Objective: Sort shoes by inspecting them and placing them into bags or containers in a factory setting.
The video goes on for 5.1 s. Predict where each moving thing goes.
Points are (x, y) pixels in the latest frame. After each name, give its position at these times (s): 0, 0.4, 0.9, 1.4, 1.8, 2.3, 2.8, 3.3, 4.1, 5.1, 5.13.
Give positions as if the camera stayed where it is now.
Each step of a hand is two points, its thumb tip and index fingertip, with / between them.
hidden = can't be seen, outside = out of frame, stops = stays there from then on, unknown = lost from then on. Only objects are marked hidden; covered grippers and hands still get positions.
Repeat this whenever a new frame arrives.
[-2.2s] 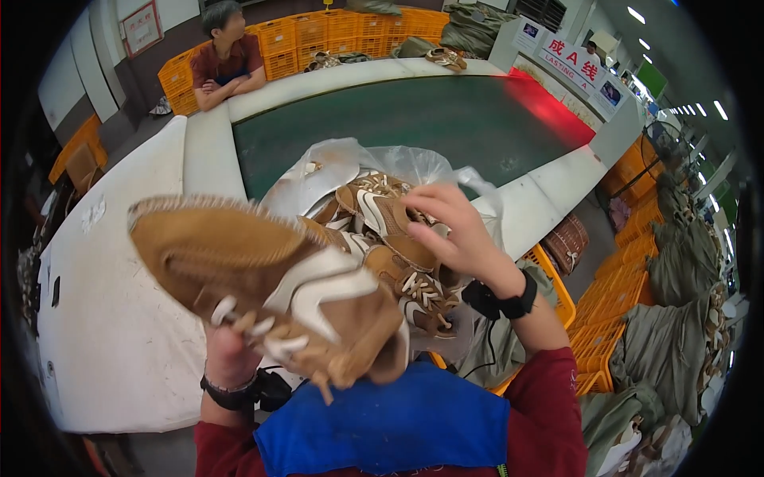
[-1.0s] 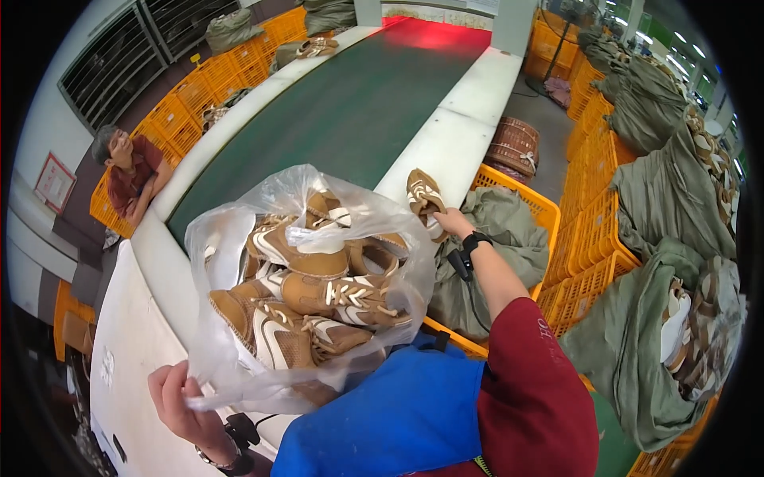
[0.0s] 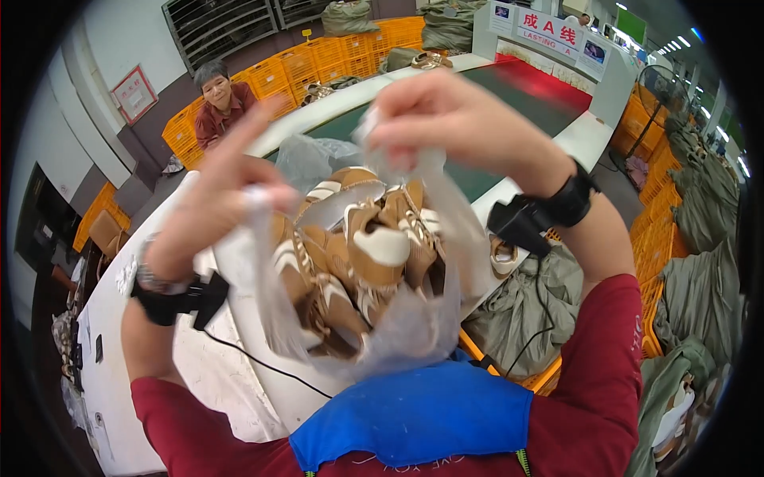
clear plastic bag of shoes: (364, 268) (391, 274) (384, 290) (387, 304) (376, 296) (405, 291) (433, 287) (415, 258) (424, 261) (436, 265) (436, 266)
brown and white sneaker upper: hidden hidden hidden hidden hidden hidden (675, 428) (676, 425) (696, 412) (674, 434) (676, 435)
left hand: (293, 197)/(286, 120) (409, 226)/(402, 246) (421, 257)/(424, 216) (403, 221)/(411, 208) (358, 250)/(392, 216) (374, 267)/(365, 263) (349, 251)/(324, 253) (289, 231)/(296, 216) (298, 248)/(302, 229) (317, 254)/(320, 226) (317, 255)/(320, 226)
right hand: (386, 140)/(383, 152) (374, 173)/(372, 158) (396, 218)/(392, 227) (389, 254)/(379, 261) (380, 251)/(379, 264) (377, 256)/(371, 252) (612, 346)/(613, 340) (667, 402)/(675, 400) (668, 444)/(673, 429) (656, 440)/(654, 447) (661, 443)/(660, 449)

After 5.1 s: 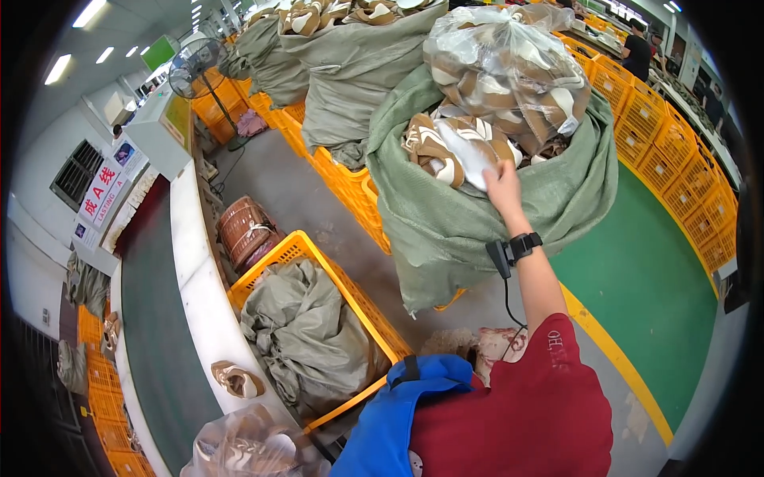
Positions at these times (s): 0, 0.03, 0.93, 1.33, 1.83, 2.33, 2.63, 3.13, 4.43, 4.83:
brown and white sneaker upper: (477, 148) (478, 146) (499, 142) (499, 142) (499, 142) (468, 121) (471, 112) (449, 119) hidden hidden
brown and white sneaker upper: hidden hidden (447, 122) (422, 143) (420, 154) (428, 146) (452, 147) (441, 151) hidden hidden
right hand: (483, 171)/(494, 167) (489, 162)/(499, 157) (469, 147)/(482, 132) (443, 136)/(446, 128) (438, 168)/(447, 168) (452, 151)/(458, 142) (479, 152)/(487, 137) (466, 161)/(468, 150) outside outside

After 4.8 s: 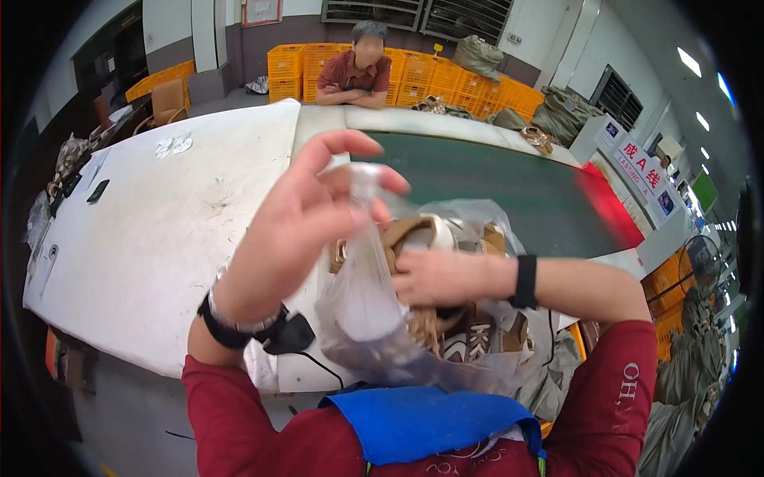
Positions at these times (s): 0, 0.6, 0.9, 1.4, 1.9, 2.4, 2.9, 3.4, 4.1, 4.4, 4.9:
clear plastic bag of shoes: (430, 304) (408, 302) (397, 297) (458, 283) (477, 299) (464, 310) (455, 295) (462, 294) (472, 302) (464, 299) (471, 302)
brown and white sneaker upper: (418, 268) (433, 265) (441, 263) (455, 260) hidden hidden hidden hidden hidden hidden hidden
left hand: (386, 241)/(391, 155) (390, 226)/(406, 165) (397, 264)/(424, 196) (412, 279)/(420, 162) (462, 208)/(453, 213) (558, 334)/(556, 315) (502, 295)/(498, 227) (461, 271)/(477, 268) (472, 270)/(510, 275) (468, 276)/(477, 253) (458, 277)/(446, 252)
right hand: (413, 292)/(413, 288) (389, 246)/(370, 231) (397, 281)/(374, 265) (509, 289)/(502, 222) (569, 274)/(570, 269) (491, 289)/(473, 291) (484, 272)/(474, 265) (515, 214)/(503, 211) (516, 201)/(508, 191) (498, 296)/(505, 273) (517, 282)/(529, 279)

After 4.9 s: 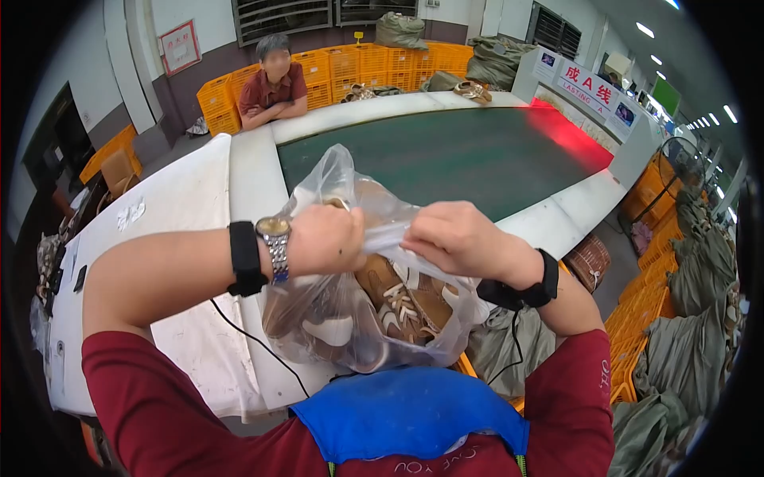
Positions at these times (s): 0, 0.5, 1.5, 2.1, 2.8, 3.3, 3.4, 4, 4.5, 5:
clear plastic bag of shoes: (370, 280) (365, 280) (356, 277) (369, 272) (374, 275) (371, 278) (369, 279) (390, 287) (376, 282) (363, 279)
left hand: (356, 257)/(342, 236) (341, 241)/(338, 235) (338, 249)/(347, 250) (334, 254)/(334, 252) (380, 254)/(387, 267) (347, 241)/(344, 252) (337, 243)/(335, 249) (376, 243)/(382, 238) (368, 256)/(361, 244) (349, 281)/(346, 276)
right hand: (407, 247)/(421, 240) (348, 216)/(348, 218) (397, 267)/(387, 258) (422, 316)/(424, 314) (390, 261)/(384, 260) (385, 263)/(379, 265) (385, 262)/(378, 267) (370, 272)/(370, 269) (390, 244)/(382, 258) (391, 273)/(397, 266)

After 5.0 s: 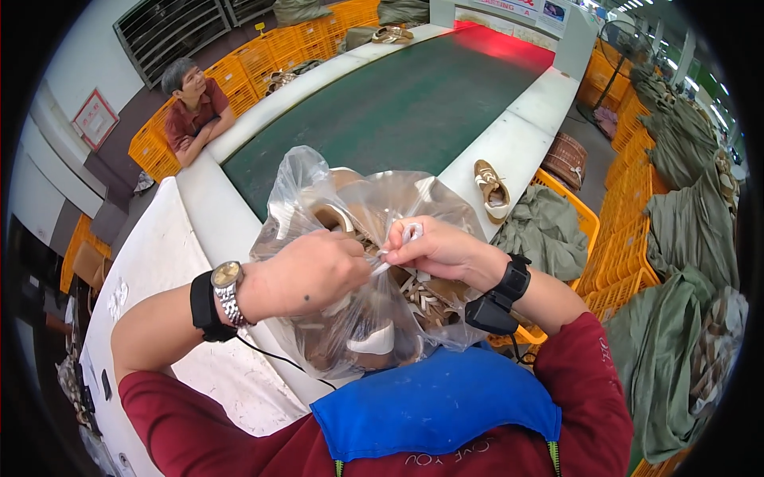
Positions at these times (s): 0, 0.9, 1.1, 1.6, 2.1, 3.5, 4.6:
brown and white sneaker upper: (492, 191) (492, 191) (492, 191) (492, 191) (492, 191) (593, 266) (697, 407)
clear plastic bag of shoes: (364, 274) (380, 267) (381, 264) (381, 264) (386, 260) hidden hidden
left hand: (351, 283)/(346, 279) (383, 262)/(381, 253) (392, 232)/(391, 232) (390, 243)/(393, 238) (372, 240)/(380, 227) (638, 287)/(631, 284) (728, 335)/(729, 328)
right hand: (389, 257)/(392, 247) (404, 234)/(401, 226) (403, 236)/(403, 229) (404, 243)/(414, 242) (434, 272)/(439, 258) (615, 340)/(621, 339) (680, 419)/(686, 425)

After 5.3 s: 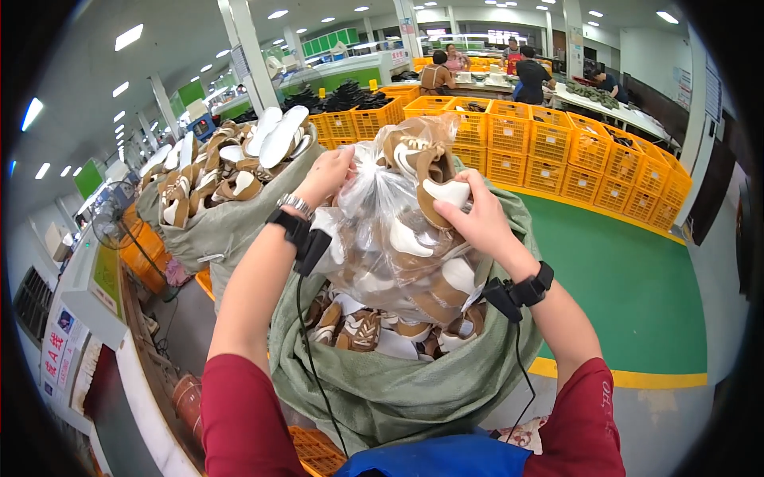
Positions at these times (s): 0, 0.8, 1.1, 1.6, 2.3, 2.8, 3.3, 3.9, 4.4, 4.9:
brown and white sneaker upper: (427, 173) (453, 176) (412, 192) (425, 170) (448, 220) (418, 176) (344, 128) (329, 162) (350, 124) (368, 121)
clear plastic bag of shoes: (424, 131) (383, 147) (373, 154) (315, 162) (333, 166) (333, 166) (298, 173) (286, 177) (340, 164) (339, 170)
brown and white sneaker upper: hidden hidden hidden (367, 166) (389, 162) (378, 164) (373, 182) stops
brown and white sneaker upper: hidden hidden hidden hidden (308, 169) (308, 169) (308, 169) (308, 169) (335, 164) (318, 161)
left hand: (362, 153)/(359, 175) (337, 174)/(344, 155) (308, 153)/(310, 148) (337, 177)/(334, 164) (387, 217)/(383, 199) (361, 185)/(357, 169) (265, 143)/(234, 111) (276, 141)/(249, 101) (323, 183)/(323, 164) (274, 148)/(292, 155)
right hand: (440, 210)/(458, 187) (456, 196)/(476, 178) (445, 220)/(460, 195) (468, 207)/(475, 187) (490, 253)/(507, 235) (446, 201)/(473, 173) (320, 159)/(354, 113) (322, 179)/(348, 161) (354, 125)/(381, 124) (372, 105)/(393, 113)

